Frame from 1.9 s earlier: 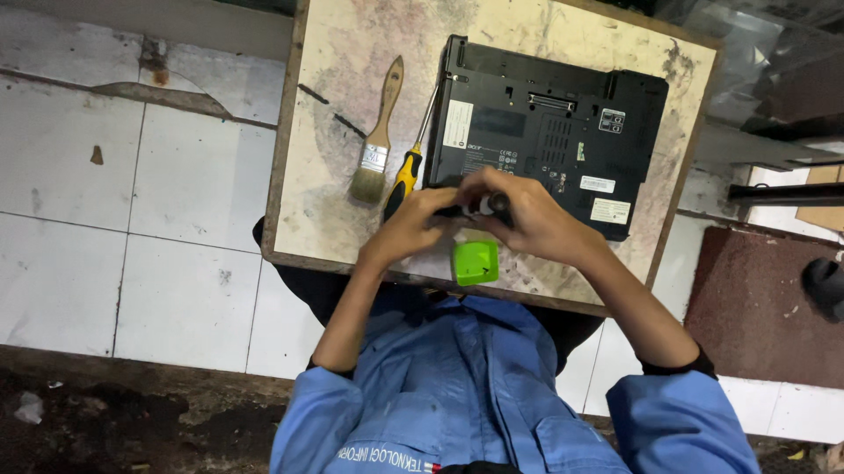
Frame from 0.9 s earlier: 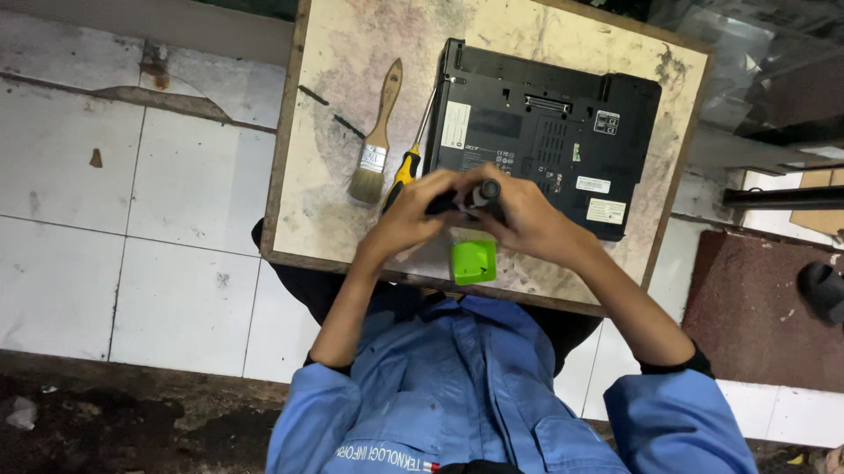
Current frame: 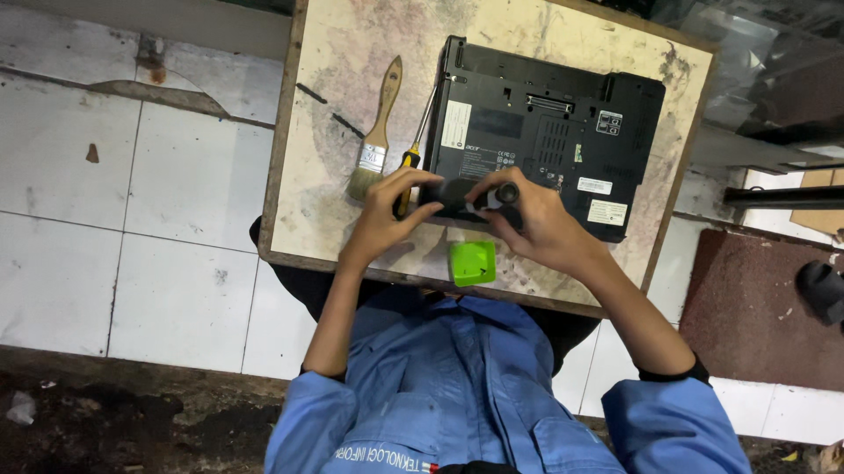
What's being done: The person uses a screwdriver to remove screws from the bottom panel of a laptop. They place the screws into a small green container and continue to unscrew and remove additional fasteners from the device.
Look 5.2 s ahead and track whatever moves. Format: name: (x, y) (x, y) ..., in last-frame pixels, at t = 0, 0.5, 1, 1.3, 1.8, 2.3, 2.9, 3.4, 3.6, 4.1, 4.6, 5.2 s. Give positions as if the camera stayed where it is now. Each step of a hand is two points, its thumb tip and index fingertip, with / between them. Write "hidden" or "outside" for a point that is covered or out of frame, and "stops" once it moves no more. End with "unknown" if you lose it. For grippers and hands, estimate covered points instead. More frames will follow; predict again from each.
black and silver precision screwdriver: (493, 198) (489, 207) (500, 218) (495, 211) (484, 201) (490, 203) (488, 209) (481, 214) (484, 200) hidden hidden hidden
left hand: (443, 213)/(445, 187) (445, 213)/(457, 193) (464, 228)/(477, 216) (471, 234)/(476, 201) (459, 219)/(454, 191) (447, 206)/(447, 193) (453, 227)/(465, 212) (461, 226)/(473, 203) (465, 226)/(462, 212) (480, 233)/(458, 210) (426, 249)/(435, 258) (430, 248)/(436, 256)
right hand: (482, 222)/(477, 195) (473, 226)/(475, 209) (485, 237)/(473, 222) (476, 236)/(475, 215) (475, 225)/(472, 200) (477, 221)/(477, 201) (476, 225)/(470, 214) (463, 233)/(465, 217) (469, 227)/(465, 207) (491, 233)/(489, 228) (471, 212)/(462, 205) (496, 220)/(486, 220)

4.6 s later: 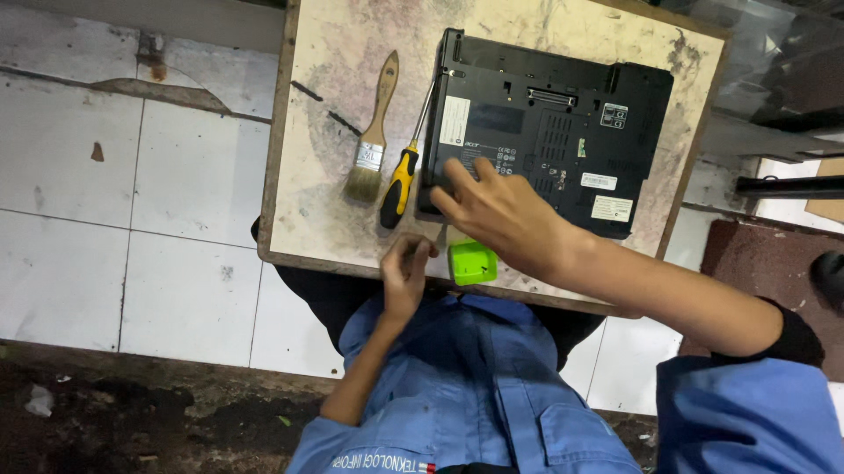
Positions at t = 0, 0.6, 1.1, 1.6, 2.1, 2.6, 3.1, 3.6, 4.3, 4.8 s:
left hand: (425, 247)/(434, 256) (429, 246)/(435, 254) (429, 245)/(436, 253) (428, 244)/(435, 250) (427, 222)/(432, 212) (472, 221)/(464, 203) (466, 228)/(467, 196) (449, 215)/(438, 216) (391, 225)/(413, 201) (388, 213)/(411, 202)
right hand: (468, 211)/(458, 204) (494, 219)/(484, 218) (493, 222)/(482, 219) (467, 227)/(456, 228) (455, 222)/(446, 225) (479, 213)/(484, 219) (474, 221)/(473, 228) (441, 220)/(452, 209) (494, 216)/(482, 214) (488, 223)/(480, 218)

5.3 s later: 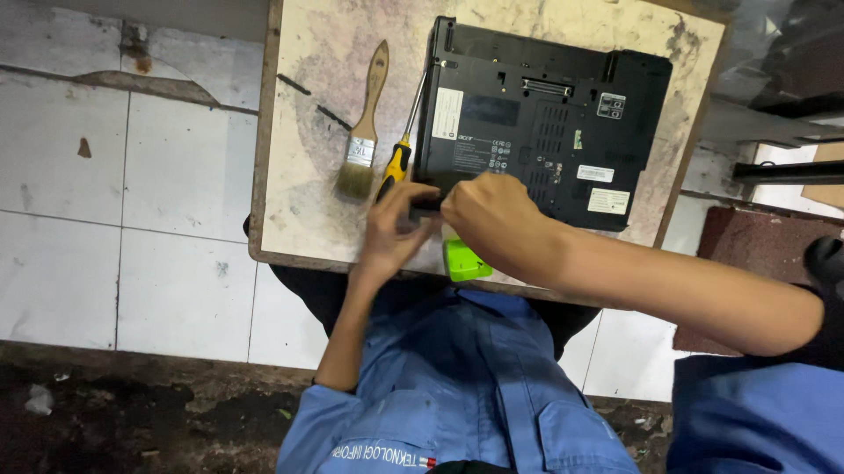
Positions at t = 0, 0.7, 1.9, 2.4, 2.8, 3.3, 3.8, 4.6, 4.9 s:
black Acer laptop: (539, 125) (539, 125) (539, 125) (539, 125) (536, 136) (549, 118) (652, 103) (619, 311) (641, 334)
black and silver precision screwdriver: hidden hidden hidden (713, 117) (674, 131) (698, 101) (838, 196) hidden hidden
left hand: (444, 222)/(439, 201) (460, 224)/(457, 205) (468, 221)/(455, 212) (433, 253)/(406, 222) (442, 214)/(409, 202) (441, 188)/(413, 184) (420, 155)/(438, 140) (456, 116)/(472, 92) (460, 162)/(482, 134)
right hand: (474, 213)/(476, 226) (483, 214)/(476, 215) (474, 224)/(467, 226) (685, 151)/(668, 154) (658, 135)/(651, 147) (686, 100)/(671, 115) (838, 186)/outside (768, 252)/(774, 230) (740, 259)/(733, 236)

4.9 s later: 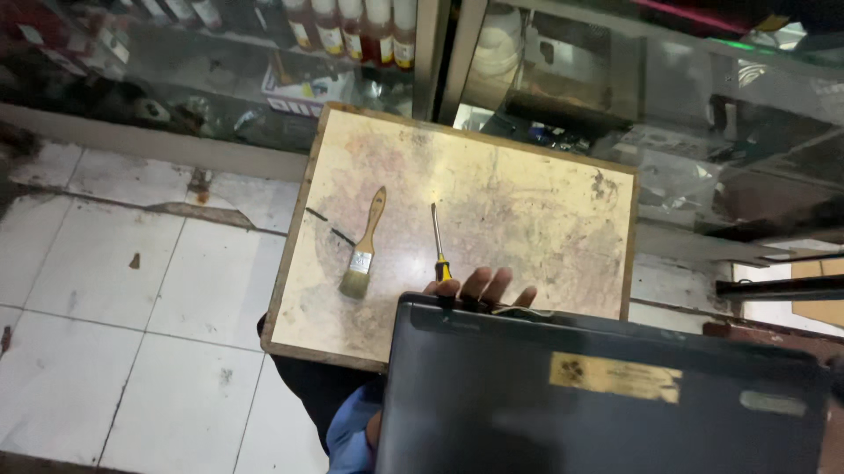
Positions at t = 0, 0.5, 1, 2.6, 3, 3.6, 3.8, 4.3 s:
black Acer laptop: (600, 421) (568, 417) (571, 439) (558, 451) (543, 437) (550, 445) (602, 375) (579, 236)
black and silver precision screwdriver: hidden hidden (660, 352) (549, 304) hidden hidden hidden (685, 305)
left hand: (434, 269)/(450, 248) (442, 333)/(470, 303) (464, 333)/(483, 330) (459, 318)/(478, 334) (450, 323)/(461, 321) (458, 311)/(477, 297) (454, 275)/(485, 268) (445, 247)/(456, 243)
right hand: (684, 353)/(669, 331) (673, 366)/(651, 346) (642, 316)/(617, 306) (577, 278)/(557, 291) (767, 364)/(789, 342) outside/(672, 454) (679, 444)/(692, 417) (673, 287)/(680, 297)

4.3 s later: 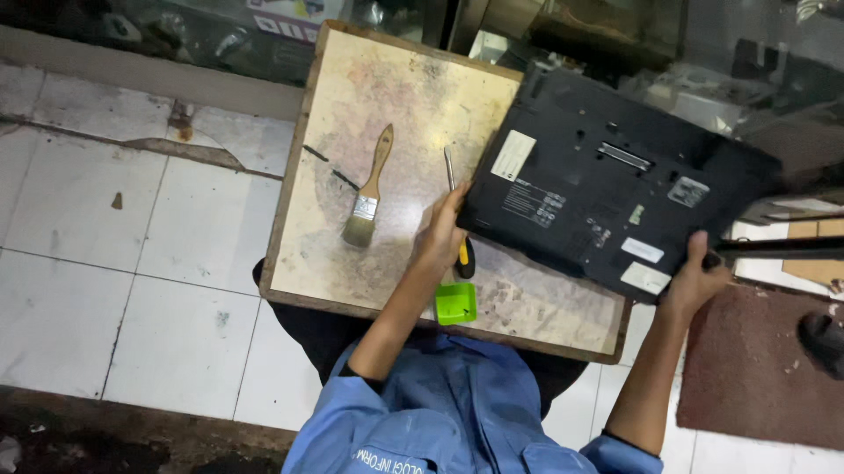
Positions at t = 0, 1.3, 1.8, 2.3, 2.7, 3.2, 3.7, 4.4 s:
black Acer laptop: (613, 184) (577, 188) (574, 190) (530, 164) (526, 141) stops
black and silver precision screwdriver: (712, 261) (674, 228) (677, 236) (646, 202) (621, 174) (506, 196) (489, 185) (466, 162)
yellow and black screwdriver: (458, 213) (447, 192) (450, 200) (404, 195) stops
left hand: (466, 192)/(476, 189) (470, 220)/(449, 198) (452, 242)/(452, 209) (436, 233)/(426, 193) (446, 210)/(429, 169) (448, 211)/(427, 167) (447, 209)/(427, 166) (450, 201)/(454, 189)
right hand: (703, 241)/(706, 252) (655, 217)/(670, 250) (660, 223)/(679, 225) (605, 194)/(623, 206) (606, 157)/(626, 170) (552, 177)/(515, 200) (480, 158)/(463, 191) (437, 161)/(453, 185)

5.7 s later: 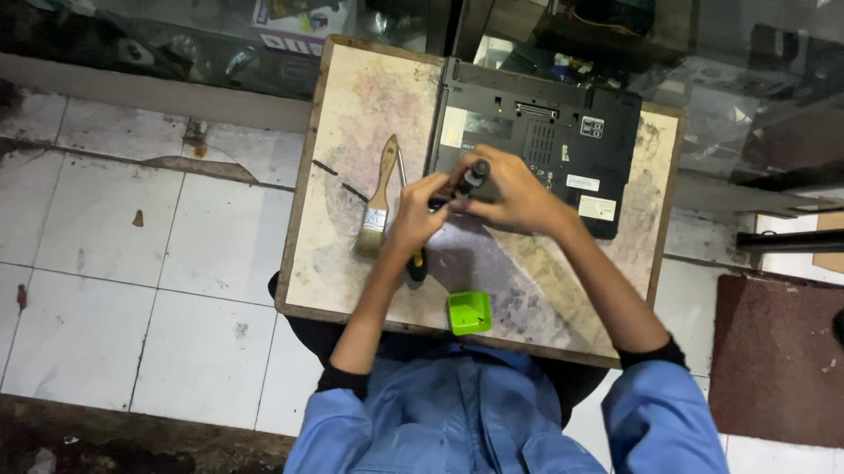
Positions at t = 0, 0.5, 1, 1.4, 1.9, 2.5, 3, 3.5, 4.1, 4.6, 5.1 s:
black Acer laptop: (533, 149) (533, 149) (533, 149) (533, 149) (532, 151) (510, 198) stops
black and silver precision screwdriver: (471, 178) (475, 167) (597, 163) (653, 203) (636, 208) (622, 255) (619, 268) (600, 266) (568, 248) (583, 266) (572, 254)
yellow and black screwdriver: (409, 211) (409, 211) (406, 211) (350, 171) (361, 171) stops
left hand: (466, 209)/(458, 193) (428, 194)/(433, 174) (417, 254)/(423, 241) (352, 210)/(366, 198) (463, 190)/(434, 146) (442, 249)/(410, 207) (442, 247)/(410, 206) (442, 247)/(409, 206) (557, 272)/(579, 243) (586, 264)/(606, 263) (592, 271)/(604, 253)
right hand: (459, 215)/(457, 187) (471, 200)/(470, 166) (584, 181)/(592, 155) (637, 217)/(650, 203) (623, 216)/(620, 222) (609, 264)/(619, 271) (640, 276)/(602, 276) (607, 267)/(579, 273) (538, 259)/(539, 245) (572, 285)/(564, 272) (557, 280)/(555, 261)

